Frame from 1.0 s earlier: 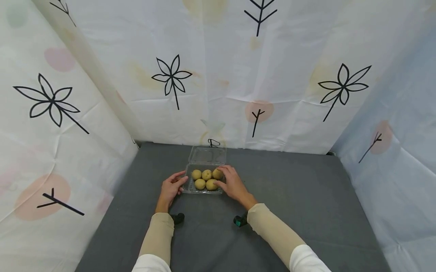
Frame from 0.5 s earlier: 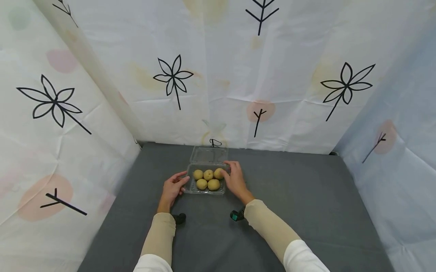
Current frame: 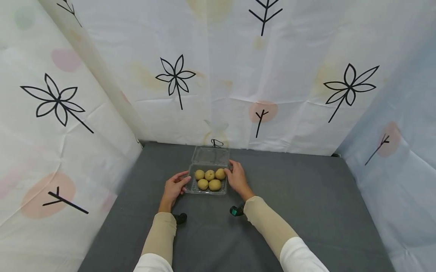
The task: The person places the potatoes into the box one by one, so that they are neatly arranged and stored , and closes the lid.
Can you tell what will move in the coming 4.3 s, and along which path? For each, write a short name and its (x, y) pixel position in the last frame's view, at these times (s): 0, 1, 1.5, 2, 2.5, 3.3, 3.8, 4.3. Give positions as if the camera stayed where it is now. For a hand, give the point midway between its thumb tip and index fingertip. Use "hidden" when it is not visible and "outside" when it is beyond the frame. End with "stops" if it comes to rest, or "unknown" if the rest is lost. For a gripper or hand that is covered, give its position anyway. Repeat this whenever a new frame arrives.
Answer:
right hand: (226, 165) (226, 166) (226, 166) (226, 166) (227, 164) (227, 165) (226, 169) (226, 173)

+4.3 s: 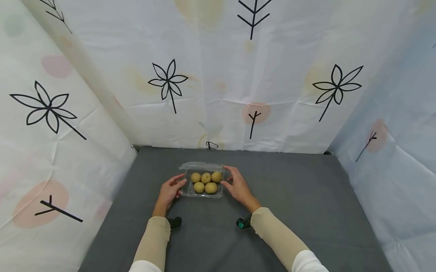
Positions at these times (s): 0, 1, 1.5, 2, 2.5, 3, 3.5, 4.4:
right hand: (221, 175) (221, 178) (221, 181) (222, 182) stops

